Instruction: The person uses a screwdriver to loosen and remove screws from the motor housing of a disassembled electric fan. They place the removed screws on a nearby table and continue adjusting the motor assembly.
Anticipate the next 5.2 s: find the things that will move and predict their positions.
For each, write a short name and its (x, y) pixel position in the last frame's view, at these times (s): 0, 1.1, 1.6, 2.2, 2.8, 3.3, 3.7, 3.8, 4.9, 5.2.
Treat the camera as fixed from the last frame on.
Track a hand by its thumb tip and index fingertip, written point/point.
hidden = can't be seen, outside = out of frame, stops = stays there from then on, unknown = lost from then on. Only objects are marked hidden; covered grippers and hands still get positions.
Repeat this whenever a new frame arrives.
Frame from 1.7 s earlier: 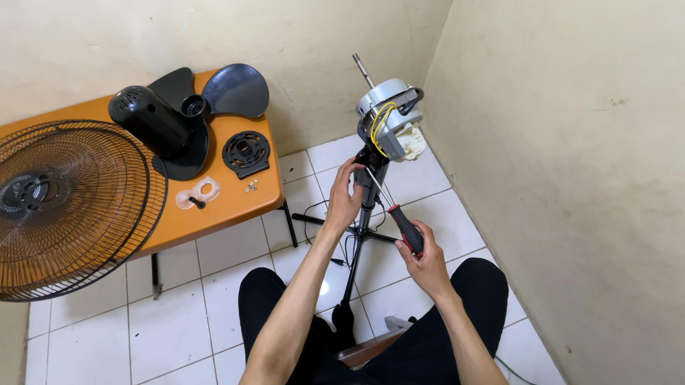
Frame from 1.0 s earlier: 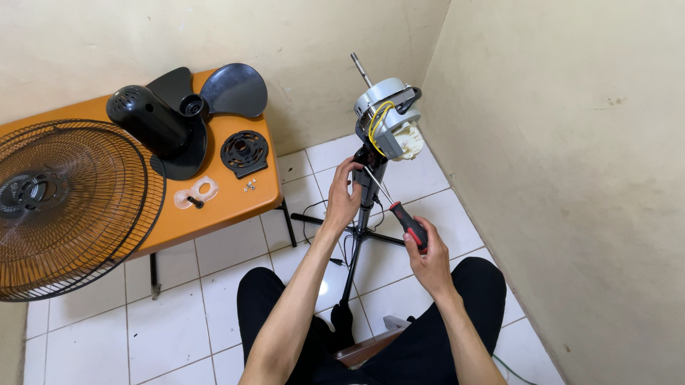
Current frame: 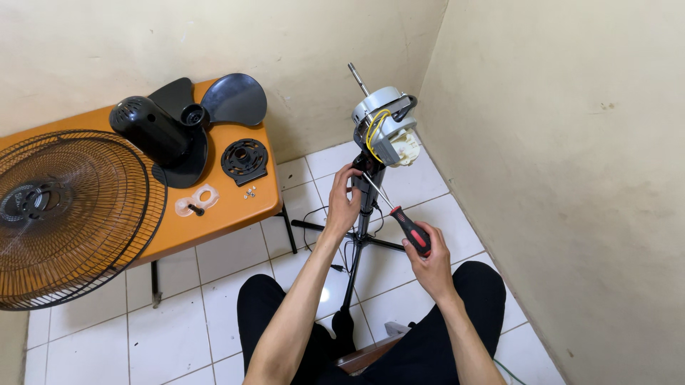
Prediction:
red and black screwdriver: (401, 218) (400, 222) (401, 222) (393, 223) (367, 221) (326, 203) (289, 184) (281, 181) (277, 190) (291, 193)
small metal screw: hidden hidden (360, 174) (349, 176) (313, 180) (247, 195) (248, 200) (249, 199) hidden hidden
left hand: (355, 188)/(359, 171) (355, 188)/(361, 174) (356, 188)/(361, 176) (346, 175)/(349, 183) (314, 181)/(312, 183) (245, 197)/(243, 196) (250, 204)/(247, 201) (252, 204)/(248, 200) (263, 218)/(249, 205) (274, 218)/(257, 203)
right hand: (403, 240)/(416, 221) (408, 241)/(410, 227) (408, 244)/(412, 227) (402, 247)/(408, 229) (380, 242)/(382, 226) (330, 220)/(323, 214) (287, 199)/(291, 193) (278, 193)/(283, 188) (277, 202)/(284, 189) (291, 207)/(295, 197)

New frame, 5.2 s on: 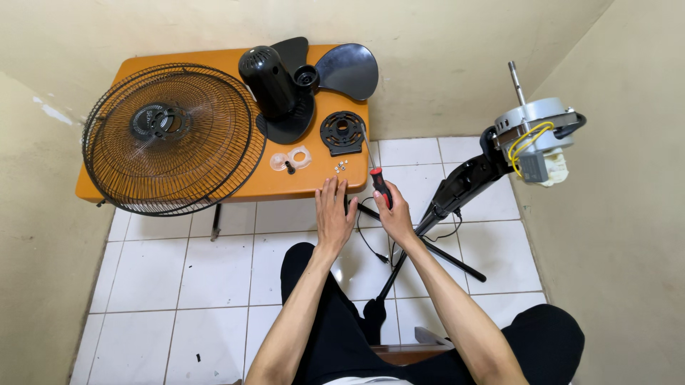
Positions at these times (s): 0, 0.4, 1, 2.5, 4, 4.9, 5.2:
red and black screwdriver: (378, 179) (417, 204) (505, 223) (481, 240) (454, 236) (463, 235) (458, 242)
fan motor assembly on black stand: (532, 139) (532, 139) (531, 138) (504, 138) (492, 135) (493, 136) (491, 149)
left hand: (356, 199)/(343, 180) (389, 199)/(383, 188) (493, 188)/(477, 151) (483, 191)/(485, 167) (467, 201)/(459, 159) (469, 198)/(449, 158) (473, 200)/(456, 168)
right hand: (376, 193)/(379, 184) (414, 220)/(417, 207) (494, 231)/(500, 227) (484, 243)/(467, 238) (460, 239)/(444, 233) (459, 234)/(462, 229) (466, 247)/(450, 238)

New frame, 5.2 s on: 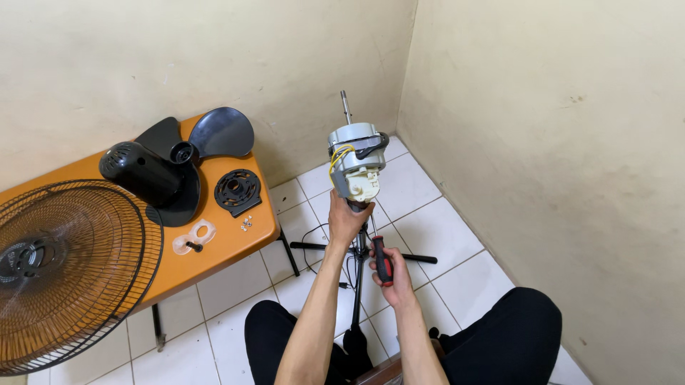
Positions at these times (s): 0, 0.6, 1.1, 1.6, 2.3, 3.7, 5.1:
fan motor assembly on black stand: (356, 161) (350, 159) (341, 165) (333, 164) (343, 160) (336, 161) (335, 162)
left hand: (373, 204)/(349, 183) (374, 206)/(348, 182) (372, 208)/(352, 186) (369, 206)/(351, 188) (368, 209)/(353, 192) (363, 211)/(346, 193) (363, 213)/(349, 198)

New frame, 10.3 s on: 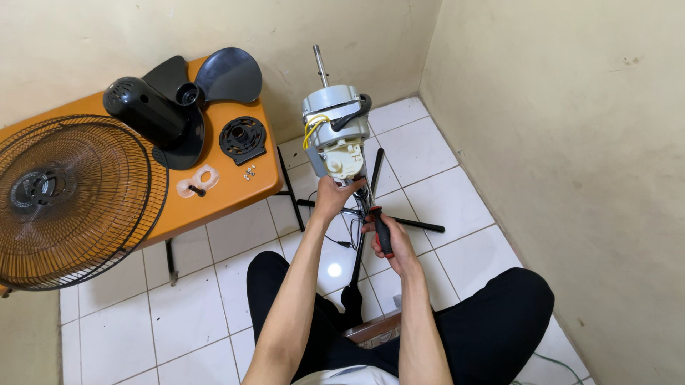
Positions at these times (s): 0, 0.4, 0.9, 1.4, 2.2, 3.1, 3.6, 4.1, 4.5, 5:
fan motor assembly on black stand: (337, 130) (336, 129) (337, 132) (340, 134) (339, 134) (351, 125) (355, 114) (357, 116) (355, 115) (350, 115)
left hand: (363, 182)/(355, 169) (364, 182)/(356, 168) (363, 182)/(356, 172) (364, 184)/(355, 170) (364, 184)/(354, 172) (370, 180)/(350, 156) (374, 171)/(342, 147) (371, 174)/(355, 152) (376, 171)/(351, 151) (374, 171)/(364, 160)
right hand: (384, 214)/(369, 221) (383, 213)/(370, 218) (386, 215)/(371, 220) (379, 220)/(377, 216) (382, 221)/(376, 216) (379, 223)/(390, 209) (384, 221)/(387, 207) (390, 220)/(381, 210) (384, 219)/(386, 207) (372, 223)/(362, 217)

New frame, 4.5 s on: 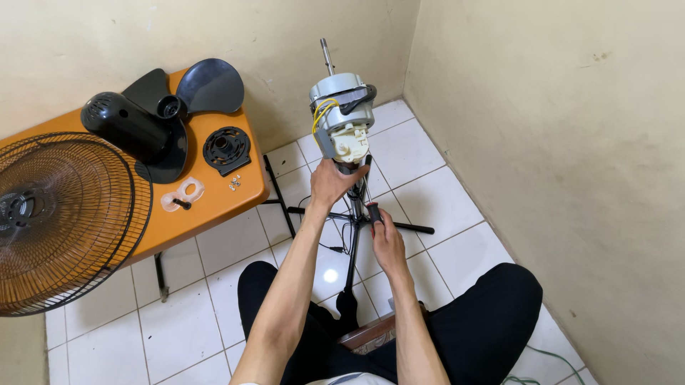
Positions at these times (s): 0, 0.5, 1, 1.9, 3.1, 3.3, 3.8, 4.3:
left hand: (366, 170)/(341, 152) (365, 171)/(354, 161) (366, 171)/(350, 154) (362, 175)/(351, 158) stops
right hand: (377, 219)/(378, 207) (365, 222)/(355, 217) (367, 225)/(364, 218) (369, 226)/(366, 223) (368, 223)/(365, 216) (372, 222)/(358, 219) (370, 221)/(361, 219) (374, 222)/(368, 216)

